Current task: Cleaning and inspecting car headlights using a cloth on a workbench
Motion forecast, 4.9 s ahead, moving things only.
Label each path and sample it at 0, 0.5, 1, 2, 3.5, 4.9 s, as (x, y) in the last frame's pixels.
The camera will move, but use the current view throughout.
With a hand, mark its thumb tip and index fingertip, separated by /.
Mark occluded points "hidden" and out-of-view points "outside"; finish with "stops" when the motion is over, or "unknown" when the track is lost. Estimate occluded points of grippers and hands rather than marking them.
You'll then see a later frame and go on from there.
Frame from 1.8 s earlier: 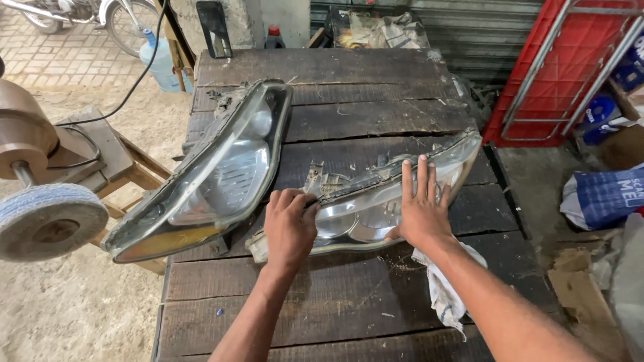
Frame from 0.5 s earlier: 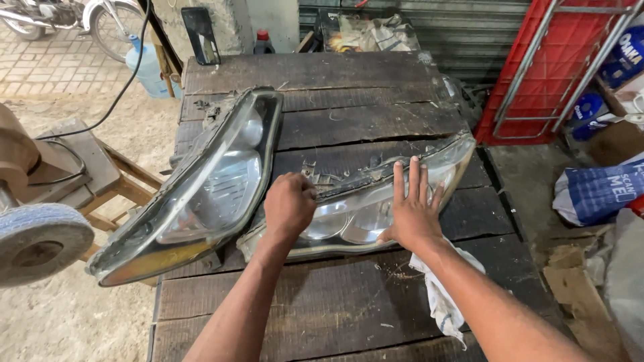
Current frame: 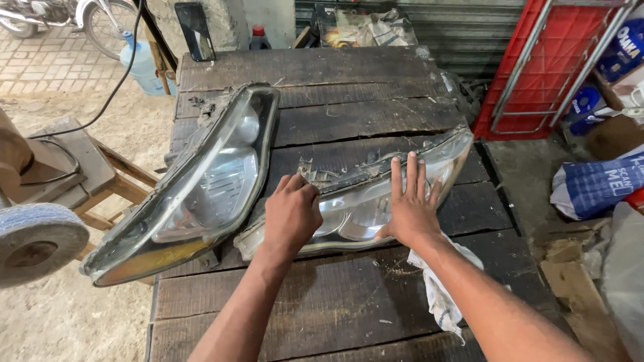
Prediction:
car headlight with amber corner: (357, 204) (357, 205) (362, 201) (388, 172) (360, 177) (353, 189)
left hand: (315, 198)/(315, 198) (314, 201)/(303, 196) (284, 236)/(243, 217) (247, 186)/(234, 179) (134, 195)/(151, 204) (129, 191)/(136, 190)
right hand: (375, 236)/(395, 160) (375, 236)/(394, 160) (371, 233)/(393, 161) (515, 130)/(494, 136) (570, 144)/(529, 130) (544, 156)/(508, 150)

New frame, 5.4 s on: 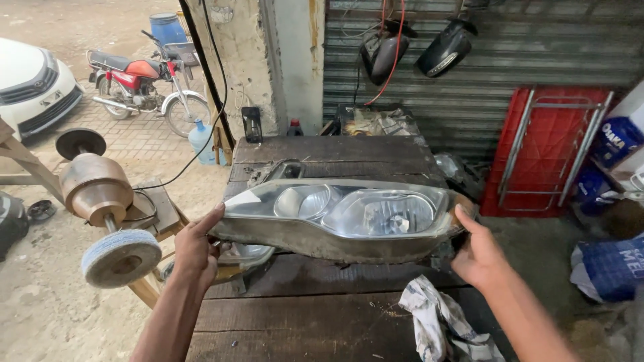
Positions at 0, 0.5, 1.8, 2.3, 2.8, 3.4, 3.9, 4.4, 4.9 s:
car headlight with amber corner: (342, 219) (345, 222) (350, 213) (353, 211) (391, 208) (387, 210) (383, 210) (381, 219) (361, 213)
car headlight with amber corner: (240, 255) (240, 255) (240, 255) (240, 255) (240, 255) (240, 255) (240, 255) (240, 255) (232, 200)
left hand: (225, 204)/(219, 219) (239, 197)/(235, 210) (215, 224)/(219, 229) (222, 220)/(218, 220) (279, 222)/(276, 217) (299, 233)/(292, 225) (303, 239)/(288, 227) (265, 255)/(271, 264) (187, 260)/(182, 262)
right hand: (449, 195)/(443, 211) (456, 205)/(447, 226) (444, 208)/(443, 198) (452, 211)/(448, 210) (476, 229)/(467, 222) (454, 243)/(449, 237) (444, 236)/(446, 235) (436, 237)/(442, 239) (352, 241)/(363, 195)

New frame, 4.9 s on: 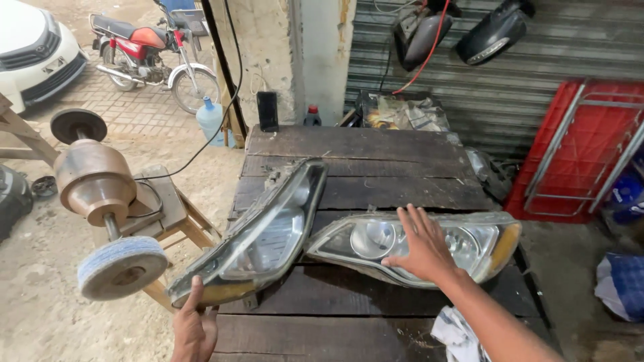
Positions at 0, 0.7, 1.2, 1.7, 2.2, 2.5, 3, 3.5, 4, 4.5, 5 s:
car headlight with amber corner: (413, 247) (407, 245) (424, 256) stops
car headlight with amber corner: (260, 236) (203, 190) (192, 225) outside outside outside outside outside hidden outside outside
white checked cloth: (455, 336) (455, 336) (455, 336) (455, 336) (455, 336) (455, 336) (472, 354) outside outside stops
left hand: (197, 278)/(191, 277) (174, 198)/(165, 210) (89, 176)/(90, 188) (94, 210)/(130, 217) (189, 257)/(236, 245) (212, 260)/(245, 247) (213, 327)/(246, 294) outside/(267, 348) (221, 333)/(247, 308) (241, 322)/(261, 315) (251, 322)/(258, 312)
right hand: (385, 262)/(399, 208) (378, 258)/(398, 216) (382, 206)/(383, 204) (422, 215)/(407, 226) (498, 260)/(478, 265) (528, 305)/(499, 303) outside/(468, 346) outside outside/(525, 358) outside outside

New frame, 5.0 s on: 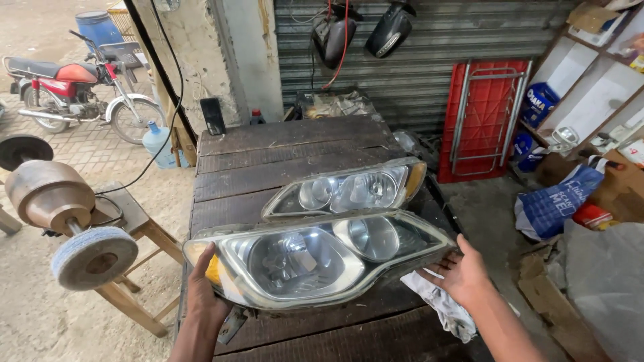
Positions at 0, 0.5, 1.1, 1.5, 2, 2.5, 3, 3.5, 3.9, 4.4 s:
car headlight with amber corner: (314, 259) (313, 258) (320, 251) (324, 252) (320, 256) (322, 253) (323, 250) (321, 251) (325, 250) (326, 253)
left hand: (216, 244)/(223, 246) (219, 233)/(226, 236) (213, 233)/(231, 235) (213, 232)/(235, 240) (217, 240)/(234, 243) (221, 232)/(235, 236) (223, 229)/(237, 235) (222, 225)/(238, 229) (221, 233)/(236, 238) (219, 230)/(235, 238)
right hand: (459, 234)/(437, 245) (450, 246)/(431, 252) (455, 235)/(440, 244) (457, 233)/(445, 248) (458, 236)/(444, 249) (457, 239)/(445, 250) (458, 235)/(445, 253) (458, 243)/(440, 257) (460, 231)/(449, 247) (459, 242)/(451, 259)

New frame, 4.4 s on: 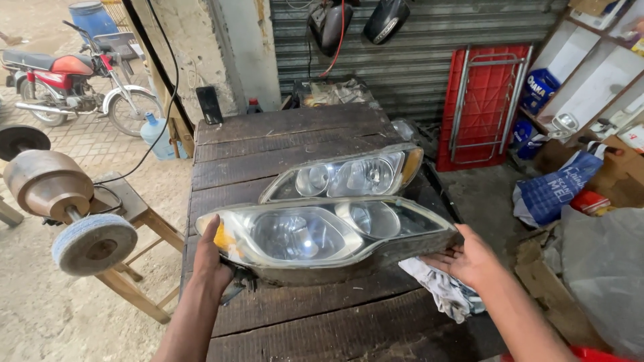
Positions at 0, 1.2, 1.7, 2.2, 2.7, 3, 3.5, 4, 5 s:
left hand: (216, 214)/(233, 223) (220, 223)/(217, 247) (233, 223)/(224, 247) (233, 221)/(222, 246) (234, 225)/(220, 252) (232, 224)/(228, 246) (230, 223)/(218, 244) (220, 231)/(226, 230) (211, 237)/(217, 232)
right hand: (454, 224)/(446, 242) (444, 221)/(435, 227) (442, 218)/(434, 226) (441, 217)/(431, 227) (439, 217)/(432, 229) (441, 224)/(433, 233) (440, 226)/(430, 234) (444, 222)/(434, 225) (441, 226)/(431, 225)

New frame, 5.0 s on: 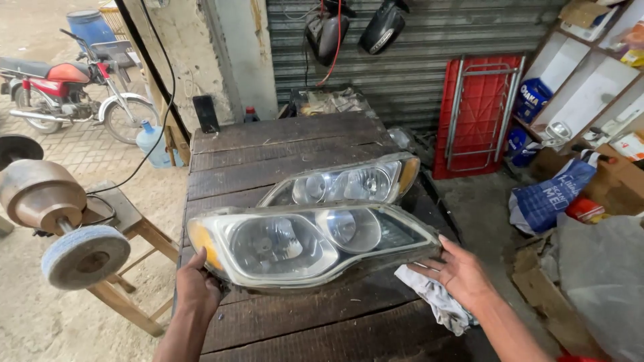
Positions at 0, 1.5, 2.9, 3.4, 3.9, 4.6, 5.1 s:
car headlight with amber corner: (307, 244) (307, 245) (296, 267) (296, 261) (297, 245) stops
left hand: (206, 249)/(212, 243) (208, 245)/(210, 237) (227, 264)/(217, 263) (240, 258)/(214, 255) (255, 246)/(225, 251) (258, 260)/(231, 245) (259, 257)/(233, 248)
right hand: (438, 236)/(428, 235) (438, 239)/(431, 240) (391, 269)/(391, 270) (385, 270)/(402, 268) (388, 255)/(402, 252) (376, 275)/(392, 248) (378, 274)/(394, 250)

